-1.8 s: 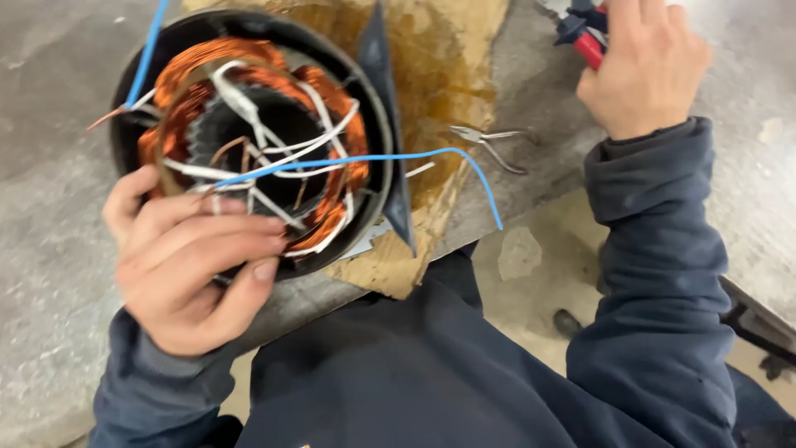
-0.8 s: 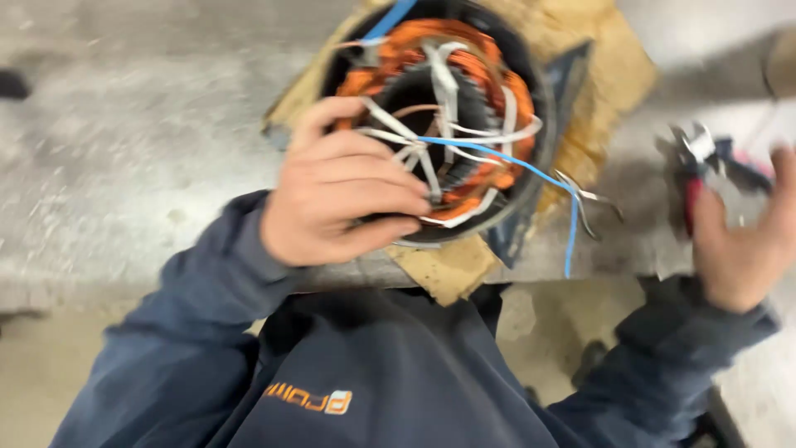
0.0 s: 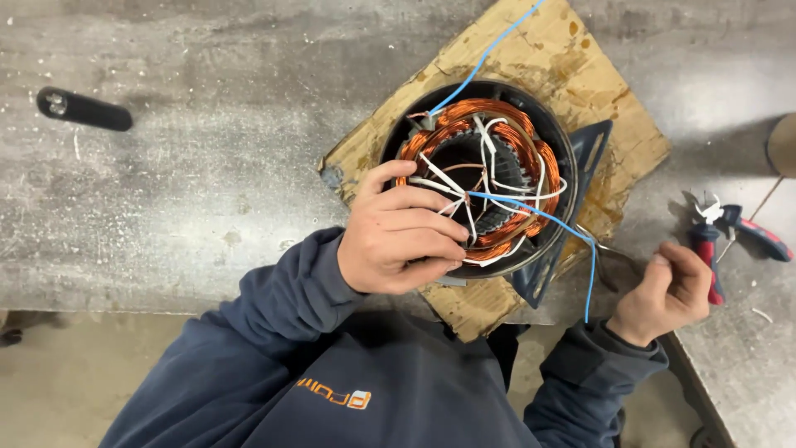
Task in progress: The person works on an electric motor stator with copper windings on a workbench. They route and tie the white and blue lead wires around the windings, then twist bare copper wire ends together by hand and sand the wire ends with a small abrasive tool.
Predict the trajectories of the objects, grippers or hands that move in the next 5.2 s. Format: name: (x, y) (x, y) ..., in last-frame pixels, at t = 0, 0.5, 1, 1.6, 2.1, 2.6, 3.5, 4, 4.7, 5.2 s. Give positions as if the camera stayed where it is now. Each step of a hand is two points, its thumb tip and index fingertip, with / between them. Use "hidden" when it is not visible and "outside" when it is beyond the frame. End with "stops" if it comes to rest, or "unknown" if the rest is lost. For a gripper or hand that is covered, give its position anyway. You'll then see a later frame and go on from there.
left hand: (456, 253)/(457, 251) (461, 255)/(467, 236) (461, 250)/(459, 246) (468, 244)/(460, 242) (477, 247)/(467, 236) (481, 249)/(470, 239) (484, 250)/(475, 240) (475, 250)/(475, 229) (467, 246)/(480, 231) (405, 215)/(426, 207)
right hand: (665, 258)/(671, 249) (661, 244)/(662, 240) (658, 241)/(658, 238) (655, 234)/(654, 229) (647, 232)/(644, 223) (645, 230)/(642, 222) (645, 235)/(641, 222) (645, 235)/(642, 221) (641, 234)/(638, 224) (669, 251)/(668, 240)

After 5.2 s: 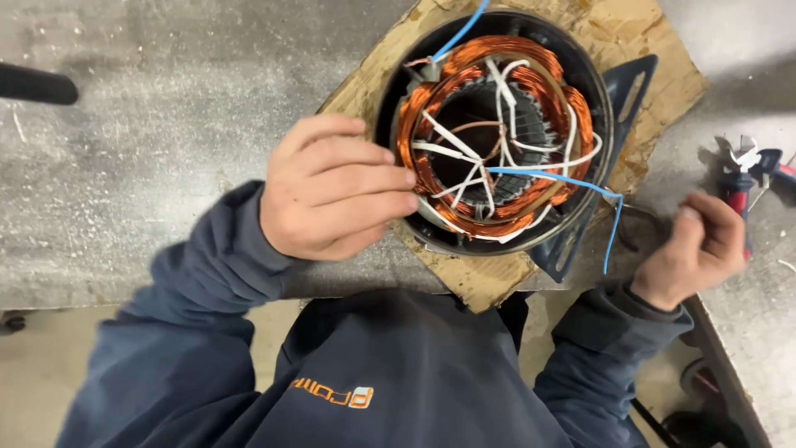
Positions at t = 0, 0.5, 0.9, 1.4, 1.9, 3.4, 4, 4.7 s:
blue lead wire: (585, 184) (543, 222) (450, 222) (449, 209) (439, 202) (486, 189) (477, 241) (495, 211)
left hand: (389, 202)/(411, 193) (432, 225)/(437, 200) (421, 246)/(414, 221) (397, 204)/(402, 198) (409, 217)/(402, 198) (387, 185)/(387, 171) (367, 182)/(372, 181) (381, 205)/(371, 186)
right hand: (692, 214)/(692, 202) (527, 231)/(537, 218) (458, 221)/(460, 198) (472, 206)/(474, 199) (462, 198)/(461, 189) (514, 190)/(532, 190) (508, 248)/(525, 252) (566, 235)/(554, 225)

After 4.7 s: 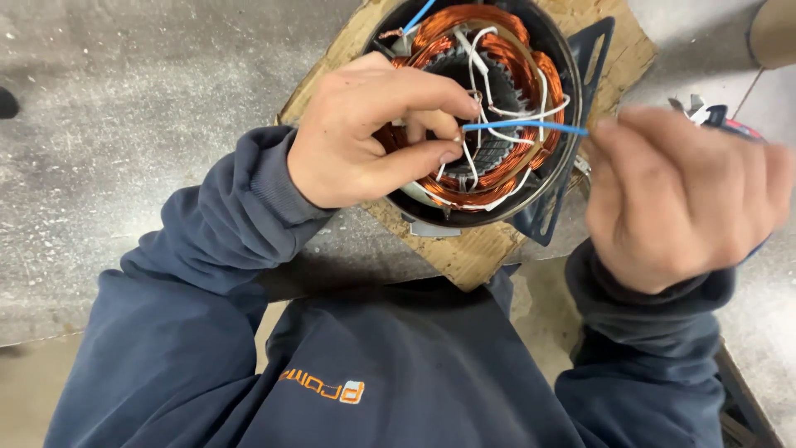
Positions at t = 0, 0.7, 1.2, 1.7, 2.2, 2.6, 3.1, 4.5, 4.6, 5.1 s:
blue lead wire: (560, 127) (445, 45) (469, 5) (416, 13) (269, 107) (282, 99) (279, 106) (322, 91) (323, 94) (301, 110)
left hand: (449, 145)/(459, 113) (448, 174)/(457, 150) (417, 119)/(435, 104) (448, 125)/(462, 116) (474, 169)/(451, 148) (473, 155)/(458, 148) (456, 171)/(475, 156) (454, 162)/(478, 130) (455, 163)/(478, 131) (466, 154)/(484, 131)
right hand: (613, 141)/(611, 128) (504, 38)/(469, 11) (525, 75)/(482, 58) (512, 150)/(495, 135) (510, 139)/(524, 138) (507, 164)/(515, 167) (509, 153)/(541, 141) (519, 197)/(542, 181) (520, 194)/(543, 182) (525, 158)/(542, 125)

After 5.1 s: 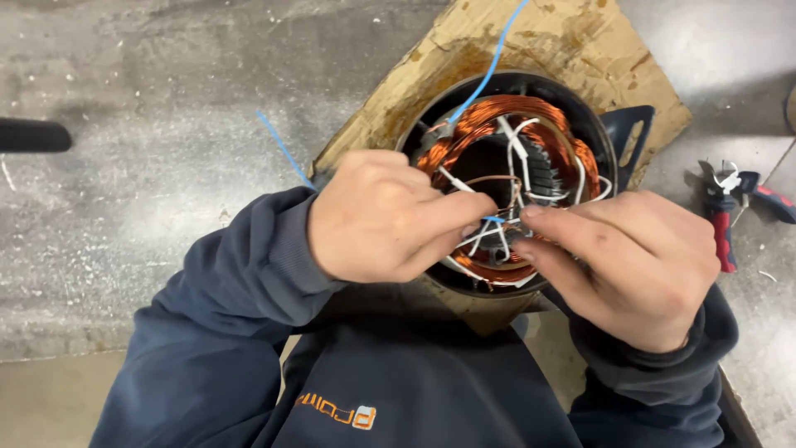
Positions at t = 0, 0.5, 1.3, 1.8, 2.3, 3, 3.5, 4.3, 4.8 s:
blue lead wire: (302, 174) (279, 178) (282, 191) (287, 195) (319, 179) (365, 152) (358, 178) (326, 183) (312, 188)
left hand: (463, 224)/(481, 206) (459, 220)/(467, 210) (488, 241)/(477, 230) (482, 243)/(481, 230) (474, 248)/(505, 225) (498, 255)/(513, 237) (528, 268)/(510, 247) (491, 255)/(503, 244) (493, 263)/(503, 248)
right hand: (522, 234)/(539, 209) (521, 231)/(541, 222) (524, 231)/(528, 220) (521, 229)/(532, 227) (533, 249)/(537, 240) (506, 271)/(525, 264) (516, 262)/(528, 263) (516, 275)/(533, 264) (454, 301)/(491, 270)

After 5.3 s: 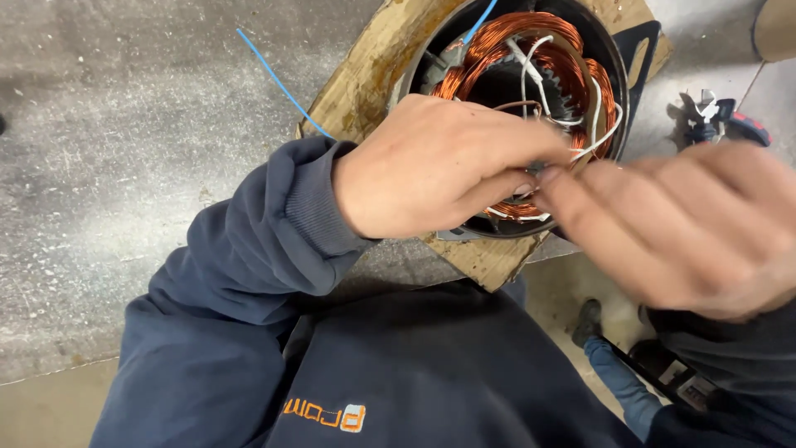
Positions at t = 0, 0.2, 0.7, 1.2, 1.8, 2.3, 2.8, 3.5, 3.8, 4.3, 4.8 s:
blue lead wire: (313, 124) (305, 131) (302, 138) (296, 124) (290, 134) (365, 179) stops
white lead wire with bare copper end: hidden hidden hidden hidden (509, 224) (525, 225) (541, 226) (491, 182) (492, 198) (504, 197) (499, 203)
left hand: (526, 191)/(571, 152) (539, 198)/(615, 83) (527, 185)/(614, 117) (527, 186)/(612, 110) (530, 157)/(580, 113) (499, 217)/(550, 180) (498, 235)/(521, 212) (491, 235)/(505, 219) (482, 236)/(505, 224) (490, 230)/(513, 221) (479, 242)/(506, 229)
right hand: (572, 191)/(556, 163) (552, 195)/(569, 177) (579, 183)/(582, 159) (563, 212)/(568, 180) (520, 249)/(539, 238) (500, 238)/(525, 223) (532, 243)/(549, 229) (509, 247)/(527, 248) (510, 265)/(499, 298) (488, 279)/(502, 252) (495, 300)/(498, 302)

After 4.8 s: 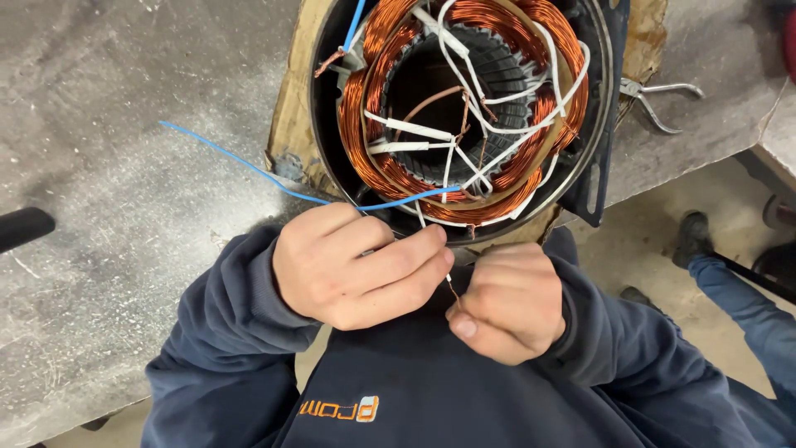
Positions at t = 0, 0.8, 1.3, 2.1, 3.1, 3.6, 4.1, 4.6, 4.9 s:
motor stator with copper windings: (463, 100) (463, 100) (463, 100) (463, 100) (483, 109) (470, 126) (465, 115) (470, 103) (460, 110)
blue lead wire: (301, 197) (301, 197) (301, 197) (301, 197) (301, 197) (301, 197) (301, 197) (318, 185) (299, 179)
white lead wire with bare copper end: (423, 221) (421, 224) (408, 232) (396, 242) (408, 278) (408, 278) (412, 240) (458, 288) (449, 285)
left hand: (416, 262)/(443, 250) (415, 266)/(442, 250) (414, 267)/(431, 253) (402, 277)/(422, 260) (410, 343)/(423, 352) (395, 433)/(421, 439) (414, 276)/(449, 260) (468, 218)/(475, 222) (466, 218)/(463, 230)
right hand: (457, 317)/(463, 315) (458, 297)/(465, 289) (492, 289)/(474, 319) (442, 292)/(458, 301) (421, 339)/(408, 316) (395, 351)/(373, 334) (452, 346)/(430, 327) (606, 239)/(595, 219) (605, 217)/(590, 203)

